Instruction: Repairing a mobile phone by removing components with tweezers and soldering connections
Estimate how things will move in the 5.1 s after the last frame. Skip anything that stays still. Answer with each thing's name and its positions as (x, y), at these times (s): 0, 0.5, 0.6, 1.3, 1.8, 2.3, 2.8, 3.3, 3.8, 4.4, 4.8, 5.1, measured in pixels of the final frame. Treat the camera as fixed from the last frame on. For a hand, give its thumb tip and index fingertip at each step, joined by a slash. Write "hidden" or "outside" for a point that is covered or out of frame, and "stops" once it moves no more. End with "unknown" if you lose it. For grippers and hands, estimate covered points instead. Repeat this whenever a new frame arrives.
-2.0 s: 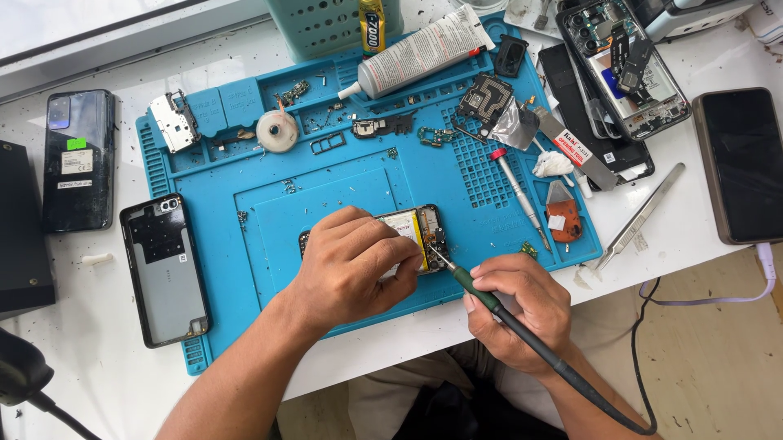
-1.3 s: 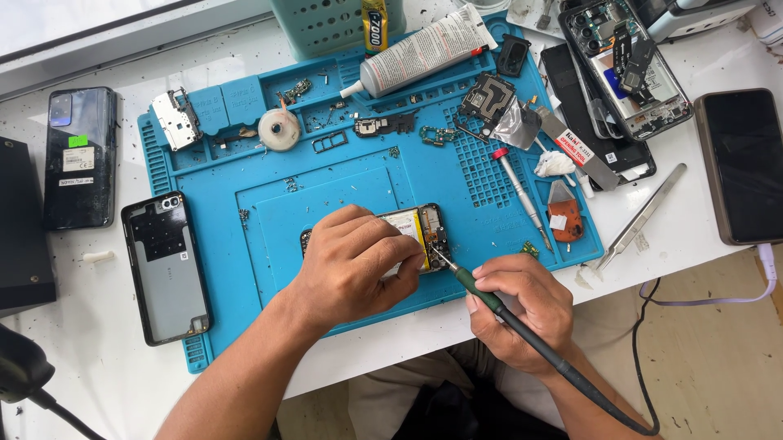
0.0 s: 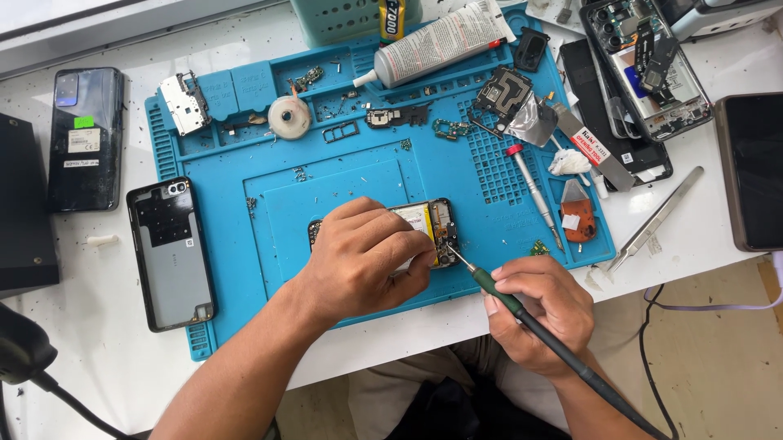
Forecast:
left hand: (431, 246)/(424, 247) (432, 245)/(436, 242) (432, 245)/(437, 237) (434, 245)/(439, 240) (433, 240)/(434, 244) stops

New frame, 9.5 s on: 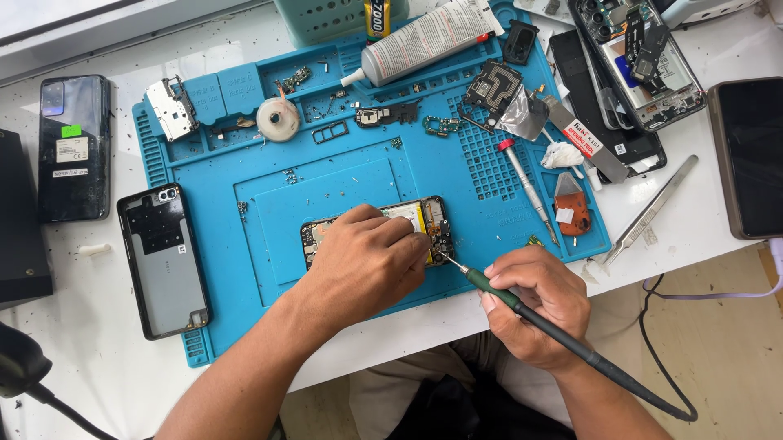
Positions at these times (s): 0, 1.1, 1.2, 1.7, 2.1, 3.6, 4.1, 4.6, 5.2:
left hand: (424, 246)/(418, 250) (426, 244)/(429, 245) (427, 245)/(431, 244) (421, 241)/(433, 240) (426, 241)/(431, 235) (414, 250)/(431, 225) (417, 249)/(429, 228) (418, 246)/(426, 231) (417, 245)/(425, 234)

